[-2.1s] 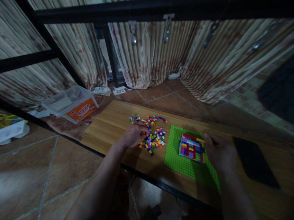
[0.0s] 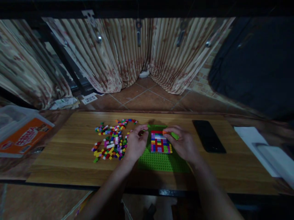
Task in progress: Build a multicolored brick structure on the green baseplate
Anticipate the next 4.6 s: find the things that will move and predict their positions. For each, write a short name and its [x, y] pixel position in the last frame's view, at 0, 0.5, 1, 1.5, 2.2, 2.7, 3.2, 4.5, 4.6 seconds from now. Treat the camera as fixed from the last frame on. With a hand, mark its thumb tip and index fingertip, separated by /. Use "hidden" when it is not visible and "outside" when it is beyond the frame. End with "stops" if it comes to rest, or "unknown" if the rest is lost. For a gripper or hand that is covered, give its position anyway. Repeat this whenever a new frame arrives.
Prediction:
left hand: [146, 132]/[148, 127] [150, 135]/[152, 130] [151, 136]/[154, 131] [152, 137]/[154, 130] [149, 136]/[151, 130] [113, 131]/[117, 125] [113, 138]/[121, 134] [141, 140]/[142, 141] [145, 139]/[146, 141]
right hand: [166, 134]/[163, 133] [162, 136]/[160, 135] [163, 133]/[162, 131] [160, 133]/[160, 132] [160, 133]/[159, 132] [166, 128]/[164, 131] [165, 129]/[162, 131] [164, 127]/[163, 129] [165, 127]/[163, 129]

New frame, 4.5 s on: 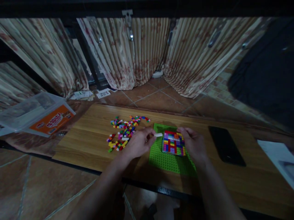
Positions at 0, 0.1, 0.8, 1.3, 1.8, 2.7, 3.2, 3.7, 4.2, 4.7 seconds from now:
long white brick: [158, 135] [162, 135] [171, 135] [185, 133] [181, 136] [180, 139] stops
left hand: [155, 138]/[156, 138] [159, 137]/[160, 139] [168, 134]/[165, 143] [163, 131]/[164, 135] [164, 133]/[166, 135] [164, 135]/[166, 135] [164, 136]/[166, 136] [159, 133]/[161, 132] [123, 125]/[126, 125] [121, 139]/[125, 138]
right hand: [180, 128]/[176, 130] [180, 128]/[177, 130] [171, 138]/[168, 134] [191, 135]/[186, 134] [185, 137]/[184, 140] [188, 133]/[187, 131] [179, 133]/[178, 133] [181, 133]/[178, 134] [189, 129]/[183, 130] [186, 128]/[182, 129]

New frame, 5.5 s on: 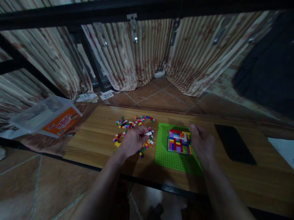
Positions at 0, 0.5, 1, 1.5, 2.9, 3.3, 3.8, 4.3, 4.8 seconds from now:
pale pinkish-white brick: [149, 134] [171, 134] [177, 133] stops
left hand: [148, 136]/[148, 136] [171, 137]/[171, 137] [173, 133]/[177, 133] [175, 133]/[178, 133] [173, 131]/[175, 131] [155, 123]/[158, 121] [139, 128]/[144, 127] [129, 130]/[134, 127] [139, 129]/[139, 128]
right hand: [193, 125]/[188, 127] [193, 125]/[188, 128] [192, 126]/[187, 129] [187, 128]/[182, 130] [178, 130]/[175, 131] [185, 127]/[179, 130] [183, 128]/[178, 131] [181, 129]/[178, 133] [180, 130]/[178, 132]

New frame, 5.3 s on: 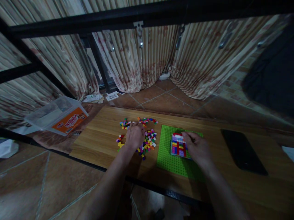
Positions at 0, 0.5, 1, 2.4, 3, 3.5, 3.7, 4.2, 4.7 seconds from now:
small blue brick: hidden [156, 131] [174, 135] [196, 137] [192, 140] [193, 141] stops
left hand: [142, 129]/[144, 132] [156, 131]/[158, 129] [172, 138]/[173, 133] [169, 132]/[172, 129] [170, 133]/[173, 130] [171, 134]/[175, 130] [171, 135]/[175, 130] [171, 134]/[175, 130] [174, 136]/[178, 132]
right hand: [184, 133]/[180, 135] [186, 132]/[182, 132] [174, 138]/[170, 134] [199, 139]/[197, 138] [193, 143]/[192, 143] [195, 141]/[191, 142] [195, 140]/[192, 141] [191, 136]/[190, 137] [191, 136]/[189, 138]

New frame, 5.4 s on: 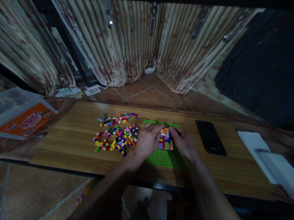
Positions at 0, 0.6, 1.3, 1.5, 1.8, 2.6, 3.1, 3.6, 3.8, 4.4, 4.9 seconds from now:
small yellow brick: hidden hidden hidden hidden hidden hidden [153, 129] [161, 132] stops
left hand: [160, 133]/[165, 127] [159, 132]/[163, 124] [129, 123]/[134, 116] [119, 126]/[124, 121] [120, 130]/[126, 130] [128, 127]/[131, 129] [151, 130]/[155, 130] [156, 130]/[156, 126] [157, 130]/[157, 126] [157, 130]/[157, 128] [157, 125]/[158, 128]
right hand: [169, 127]/[167, 131] [164, 129]/[166, 128] [172, 125]/[168, 130] [171, 125]/[168, 131] [170, 124]/[168, 128] [170, 123]/[168, 127] [171, 123]/[168, 127] [171, 122]/[168, 126] [168, 123]/[165, 127] [167, 125]/[162, 126] [168, 123]/[163, 125]

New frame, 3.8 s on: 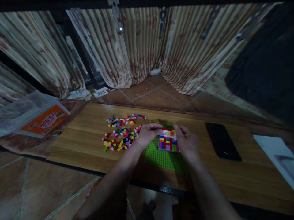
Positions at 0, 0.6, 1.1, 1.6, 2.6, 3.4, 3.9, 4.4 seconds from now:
green baseplate with multicolored brick structure: [169, 145] [169, 145] [169, 145] [169, 145] [168, 153] [167, 154] [167, 155] [169, 159]
left hand: [164, 131]/[164, 128] [164, 132]/[165, 130] [165, 127]/[165, 129] [163, 129]/[165, 129] [147, 175]/[151, 162] [147, 184]/[152, 166] [155, 188]/[155, 169] [156, 190]/[156, 174]
right hand: [176, 125]/[172, 129] [174, 126]/[169, 127] [176, 125]/[170, 127] [175, 126]/[170, 127] [187, 140]/[181, 139] [185, 143]/[178, 140] [185, 144]/[178, 142] [188, 149]/[179, 145]

